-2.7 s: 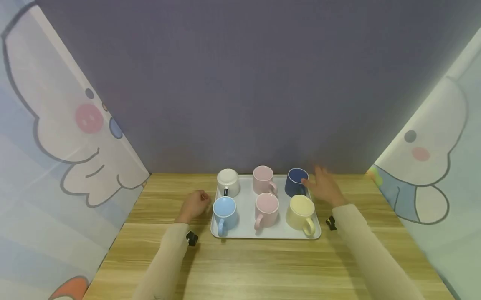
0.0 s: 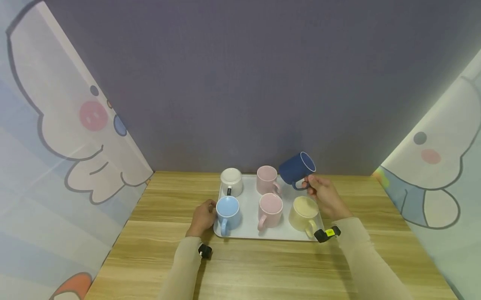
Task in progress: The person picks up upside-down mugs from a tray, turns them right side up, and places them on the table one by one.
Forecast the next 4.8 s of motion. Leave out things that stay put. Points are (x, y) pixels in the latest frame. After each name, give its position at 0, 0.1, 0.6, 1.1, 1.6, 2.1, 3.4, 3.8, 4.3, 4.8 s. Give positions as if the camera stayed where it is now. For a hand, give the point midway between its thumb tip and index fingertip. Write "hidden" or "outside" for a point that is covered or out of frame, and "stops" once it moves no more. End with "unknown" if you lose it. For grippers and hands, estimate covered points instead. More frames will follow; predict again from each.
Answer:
dark blue mug: (297, 168) (295, 168) (291, 168) (291, 166) (289, 166) (281, 167) (269, 170) (258, 167) (229, 161) (206, 164)
left hand: (213, 212) (213, 212) (213, 212) (213, 212) (209, 198) (249, 184) (264, 185) (254, 184) (226, 178) (204, 178)
right hand: (308, 181) (308, 181) (307, 181) (305, 180) (303, 181) (294, 182) (279, 191) (304, 190) (326, 207) (323, 216)

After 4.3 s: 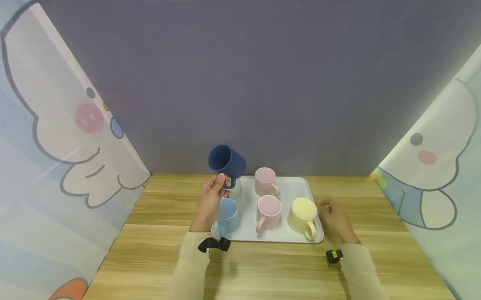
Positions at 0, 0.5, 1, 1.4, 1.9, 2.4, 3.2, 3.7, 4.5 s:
dark blue mug: (227, 163) (203, 166) (200, 175) (201, 178) stops
left hand: (223, 180) (201, 180) (200, 188) (202, 191) (203, 191) (203, 190) (218, 192) (227, 198) (227, 195)

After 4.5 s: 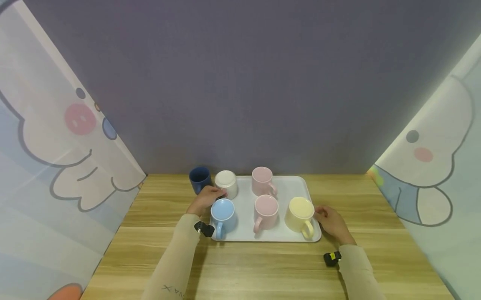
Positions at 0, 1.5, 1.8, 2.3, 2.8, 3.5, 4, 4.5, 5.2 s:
white mug with black handle: (226, 183) (231, 167) (233, 165) (240, 167) (248, 167) (246, 163) (249, 163) (254, 165) (264, 169)
left hand: (224, 196) (225, 178) (227, 176) (231, 179) (236, 179) (235, 177) (239, 177) (245, 180) (254, 185)
right hand: (318, 216) (318, 218) (318, 217) (318, 217) (318, 217) (318, 217) (323, 202) (285, 192) (273, 187)

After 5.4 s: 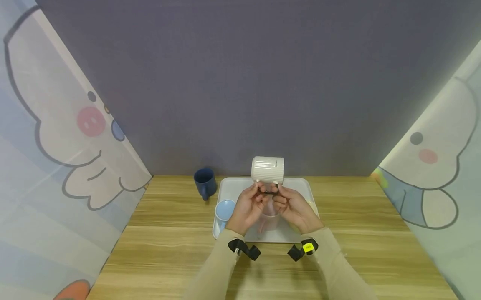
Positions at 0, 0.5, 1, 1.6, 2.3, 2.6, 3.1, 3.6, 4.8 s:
white mug with black handle: (268, 170) (276, 167) (296, 166) (326, 174) (326, 180) stops
left hand: (259, 185) (239, 187) (211, 210) (211, 221) stops
right hand: (277, 187) (286, 186) (304, 185) (330, 186) (331, 191) (331, 192) (338, 192) (308, 196) (266, 228)

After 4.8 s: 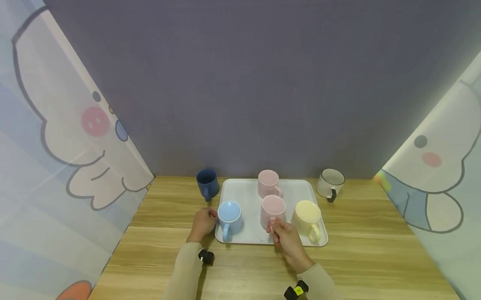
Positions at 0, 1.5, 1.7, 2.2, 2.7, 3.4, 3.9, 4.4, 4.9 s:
pink mug: (273, 212) (282, 182) (282, 181) (278, 180) (276, 176) (274, 175) (271, 174) stops
left hand: (213, 222) (212, 222) (212, 222) (213, 222) (213, 222) (218, 200) (264, 195) stops
right hand: (270, 230) (285, 195) (286, 194) (289, 192) (290, 188) (289, 188) (285, 188) stops

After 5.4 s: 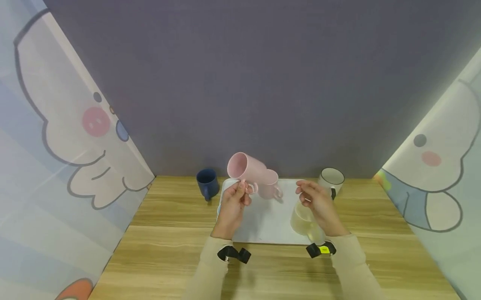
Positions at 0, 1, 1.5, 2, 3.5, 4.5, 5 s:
pink mug: (247, 169) (181, 171) (173, 175) (179, 183) (183, 187) stops
left hand: (245, 188) (181, 187) (174, 189) (177, 195) (176, 202) (225, 234) (228, 234)
right hand: (300, 187) (323, 213) stops

